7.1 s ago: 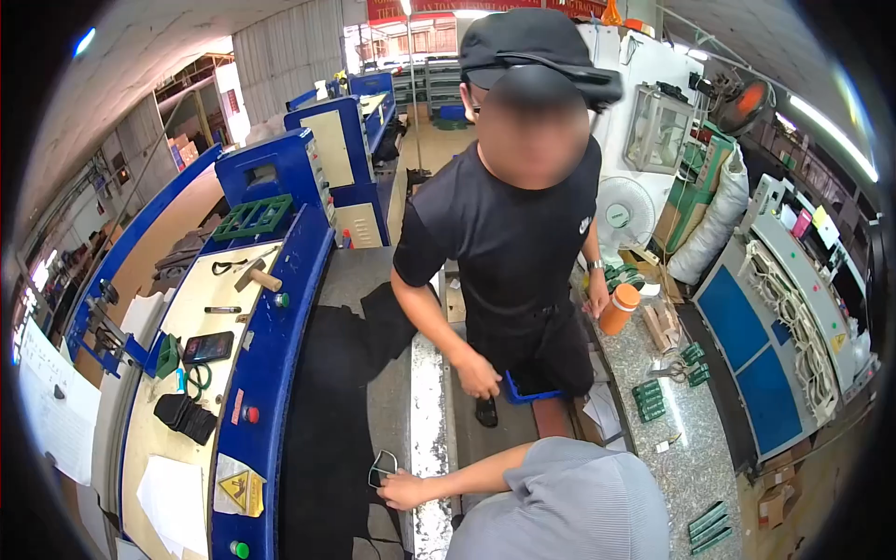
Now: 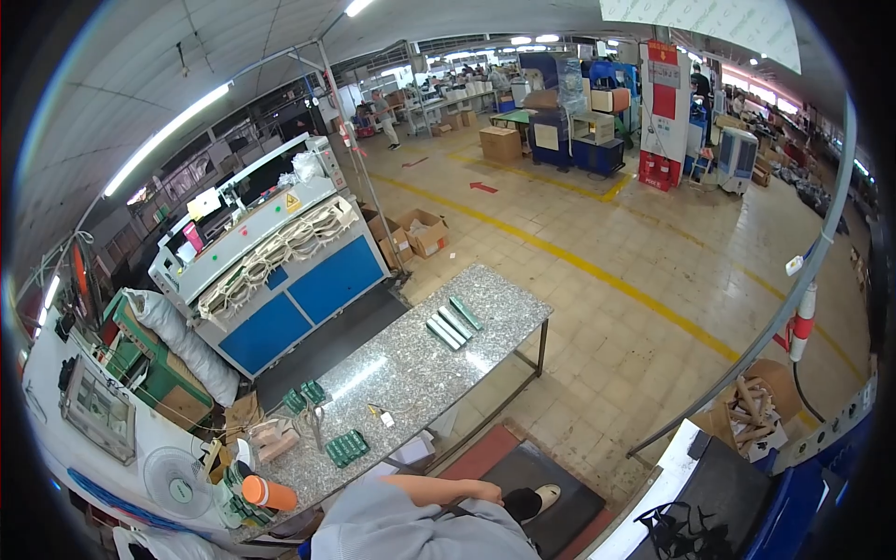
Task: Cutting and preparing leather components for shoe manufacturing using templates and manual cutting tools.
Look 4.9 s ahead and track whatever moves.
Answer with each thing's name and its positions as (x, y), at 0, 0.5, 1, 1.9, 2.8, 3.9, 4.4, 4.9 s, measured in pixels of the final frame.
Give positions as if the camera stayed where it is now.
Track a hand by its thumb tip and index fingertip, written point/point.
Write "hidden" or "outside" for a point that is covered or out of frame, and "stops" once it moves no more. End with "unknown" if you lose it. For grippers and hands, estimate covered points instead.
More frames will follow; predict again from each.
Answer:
green metal cutting die: hidden hidden hidden hidden (581, 548) outside outside outside
left hand: (504, 510)/(491, 508) (509, 510)/(498, 508) (512, 508)/(503, 507) (514, 498)/(508, 493) (544, 524)/(539, 519) (538, 512)/(538, 512) outside outside

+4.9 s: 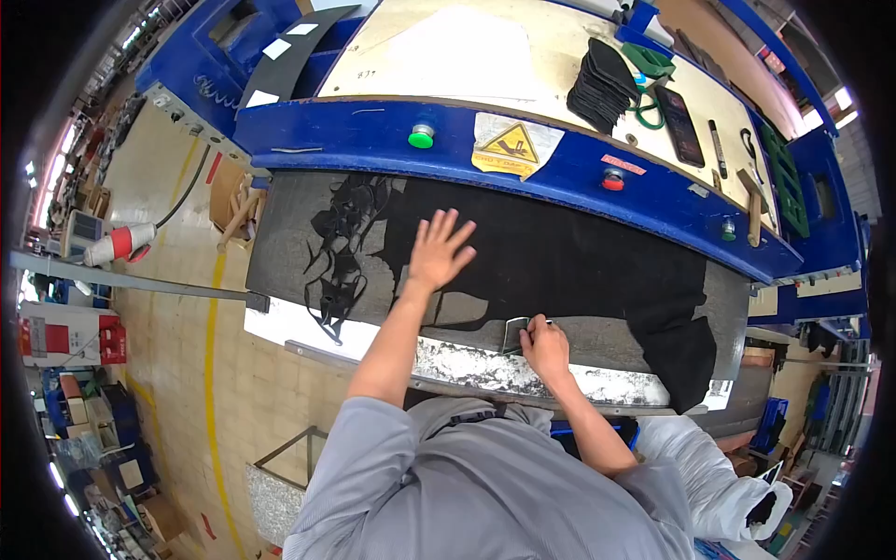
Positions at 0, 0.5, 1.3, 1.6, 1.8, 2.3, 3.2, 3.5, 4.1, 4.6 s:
green metal cutting die: (518, 335) (492, 294) (433, 250) (420, 246) (417, 244) (417, 248) (416, 248) (416, 249) (414, 249) (425, 247)
left hand: (466, 249)/(467, 222) (410, 255)/(416, 232) (385, 267)/(385, 253) (392, 274)/(387, 255) (399, 266)/(393, 241) (394, 267)/(391, 255) (391, 267)/(390, 253) (391, 268)/(387, 257) (389, 267)/(385, 254) (397, 260)/(399, 240)
right hand: (524, 333)/(533, 331) (503, 299)/(510, 295) (448, 262)/(444, 260) (422, 241)/(431, 249) (442, 246)/(449, 233) (433, 272)/(440, 252) (434, 272)/(436, 257) (448, 262)/(445, 253) (467, 270)/(465, 266) (448, 270)/(446, 262)

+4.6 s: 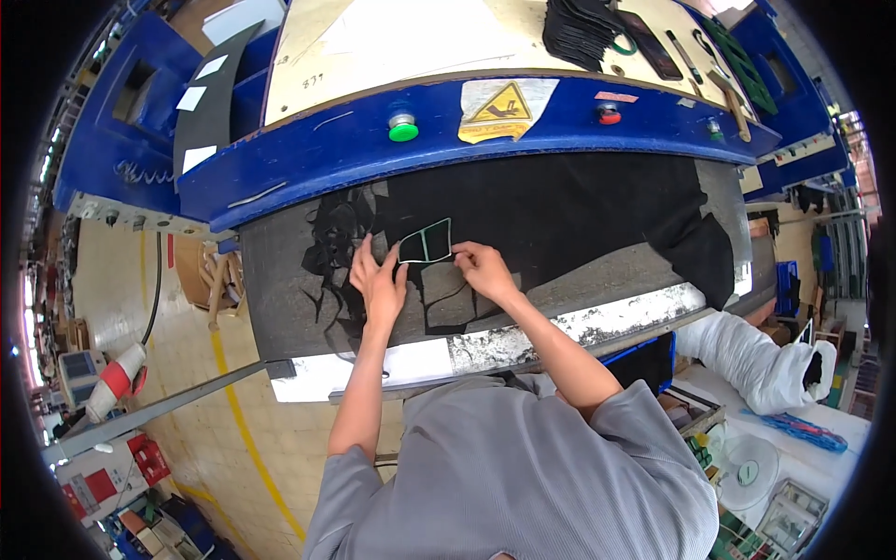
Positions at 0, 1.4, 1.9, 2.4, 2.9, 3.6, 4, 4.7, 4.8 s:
left hand: (403, 267)/(396, 246) (401, 276)/(394, 262) (404, 279)/(399, 270) (404, 276)/(393, 266) (398, 279)/(392, 270) (394, 276)/(391, 269) (396, 275)/(392, 267) (390, 284)/(385, 272) (378, 286)/(374, 271)
right hand: (459, 257)/(452, 250) (452, 259)/(447, 255) (429, 226)/(413, 219) (449, 276)/(442, 232) (458, 258)/(452, 231) (454, 254)/(453, 235) (458, 254)/(456, 235) (460, 261)/(456, 236) (463, 248)/(460, 223)

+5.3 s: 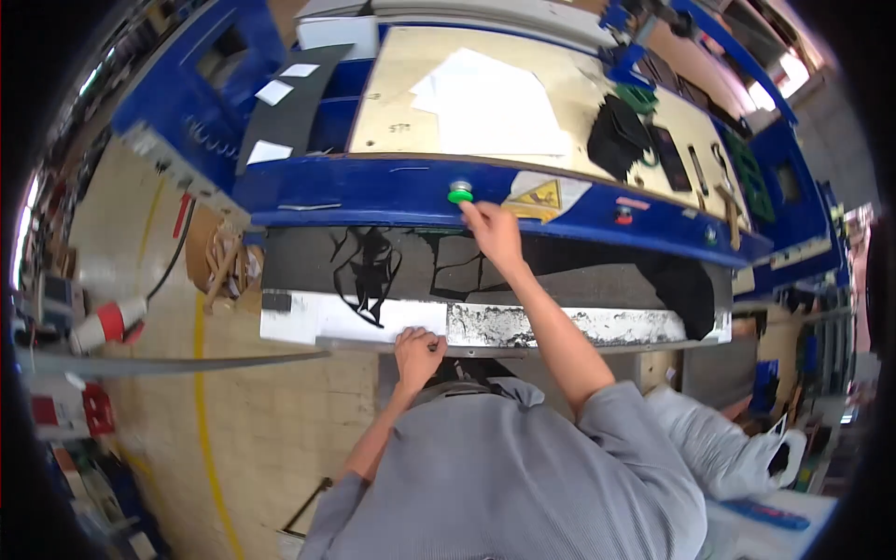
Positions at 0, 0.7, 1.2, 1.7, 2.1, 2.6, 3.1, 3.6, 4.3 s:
green metal cutting die: hidden hidden (433, 284) (493, 284) (523, 316) (522, 319) (522, 316) (506, 321) (506, 315)
small black cut leather piece: hidden hidden hidden hidden (450, 302) (438, 307) (414, 364) (444, 375) (450, 400)
grey sliding cutting table of the press: (493, 286) (493, 285) (484, 329) (491, 336) stops
left hand: (442, 342)/(436, 348) (446, 333)/(442, 337) (429, 343)/(420, 356) (429, 303)/(421, 300) (444, 302)/(437, 286) (432, 303)/(431, 290) (413, 358)/(409, 352) (463, 379)/(459, 371) (459, 389)/(447, 385)
right hand: (464, 209)/(469, 225) (478, 353)/(484, 340) (432, 316)/(437, 307) (483, 294)/(503, 300) (509, 323)/(517, 316) (454, 341)/(466, 315) (530, 318)/(525, 309) (526, 324)/(516, 321) (530, 303)/(525, 297)

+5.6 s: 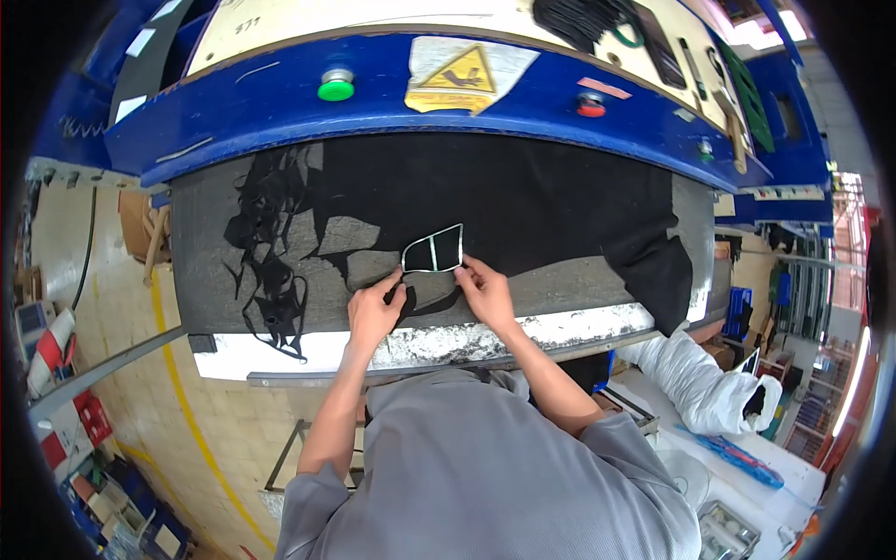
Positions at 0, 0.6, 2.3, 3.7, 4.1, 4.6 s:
green metal cutting die: (434, 251) (433, 249) (433, 250) (433, 250) (434, 237) (431, 231)
small black cut leather piece: (393, 295) (397, 299) (392, 308) (416, 326) (393, 338) (357, 309)
grey sliding cutting table of the press: (445, 255) (445, 255) (445, 255) (478, 252) (457, 259) (449, 249)
left hand: (403, 286)/(400, 269) (401, 288)/(396, 268) (412, 308)/(402, 296) (404, 315)/(403, 309) (383, 318)/(380, 307) (355, 283)/(360, 295)
right hand: (456, 272)/(459, 254) (457, 273)/(455, 251) (477, 273)/(474, 254) (463, 336)/(476, 319) (421, 233)/(424, 245) (428, 213)/(430, 245)

